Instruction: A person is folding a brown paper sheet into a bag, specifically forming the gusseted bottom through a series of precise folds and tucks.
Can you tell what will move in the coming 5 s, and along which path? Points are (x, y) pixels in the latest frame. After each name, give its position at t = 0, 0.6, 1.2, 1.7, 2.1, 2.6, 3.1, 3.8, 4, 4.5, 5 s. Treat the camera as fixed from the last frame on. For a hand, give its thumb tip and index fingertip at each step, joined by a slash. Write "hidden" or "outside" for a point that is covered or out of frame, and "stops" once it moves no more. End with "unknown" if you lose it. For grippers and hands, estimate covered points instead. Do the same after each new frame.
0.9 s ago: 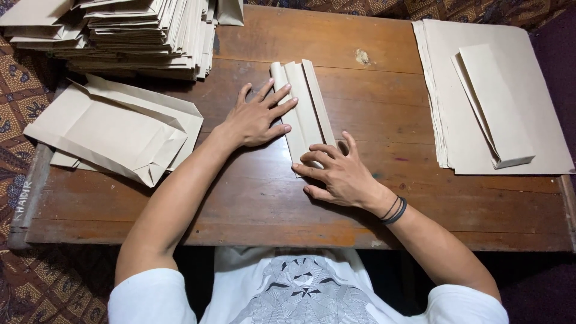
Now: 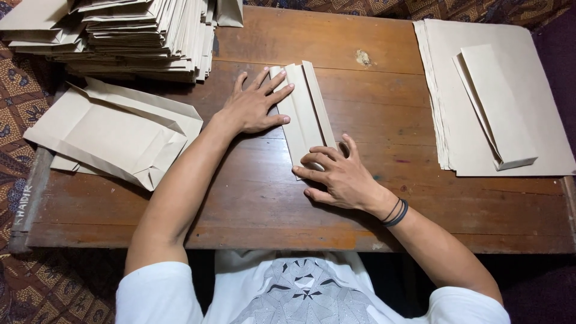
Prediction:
left hand: (291, 119)/(291, 88) (285, 99)/(280, 62) (277, 71)/(262, 36) (273, 67)/(268, 47) (295, 150)/(282, 101) (279, 100)/(251, 54) (282, 81)/(255, 47) (299, 169)/(279, 113) (293, 144)/(269, 91) (270, 69)/(237, 37) (302, 142)/(298, 113)
right hand: (307, 190)/(295, 171) (305, 192)/(294, 170) (305, 192)/(295, 170) (305, 192)/(295, 171) (306, 190)/(296, 171) (309, 191)/(298, 172) (309, 193)/(300, 168) (309, 190)/(297, 167) (310, 190)/(297, 167) (308, 193)/(300, 168) (312, 175)/(300, 154)

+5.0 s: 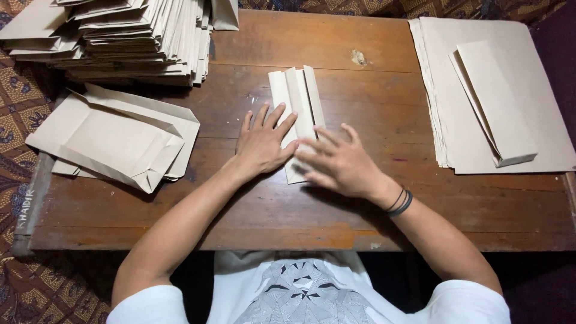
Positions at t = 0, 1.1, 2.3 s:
folded brown paper bag: (299, 122) (298, 109) (298, 111)
left hand: (299, 143)/(295, 115) (309, 102)/(306, 95) (301, 110)/(301, 94)
right hand: (308, 175)/(296, 155) (316, 115)/(310, 105) (316, 115)/(311, 106)

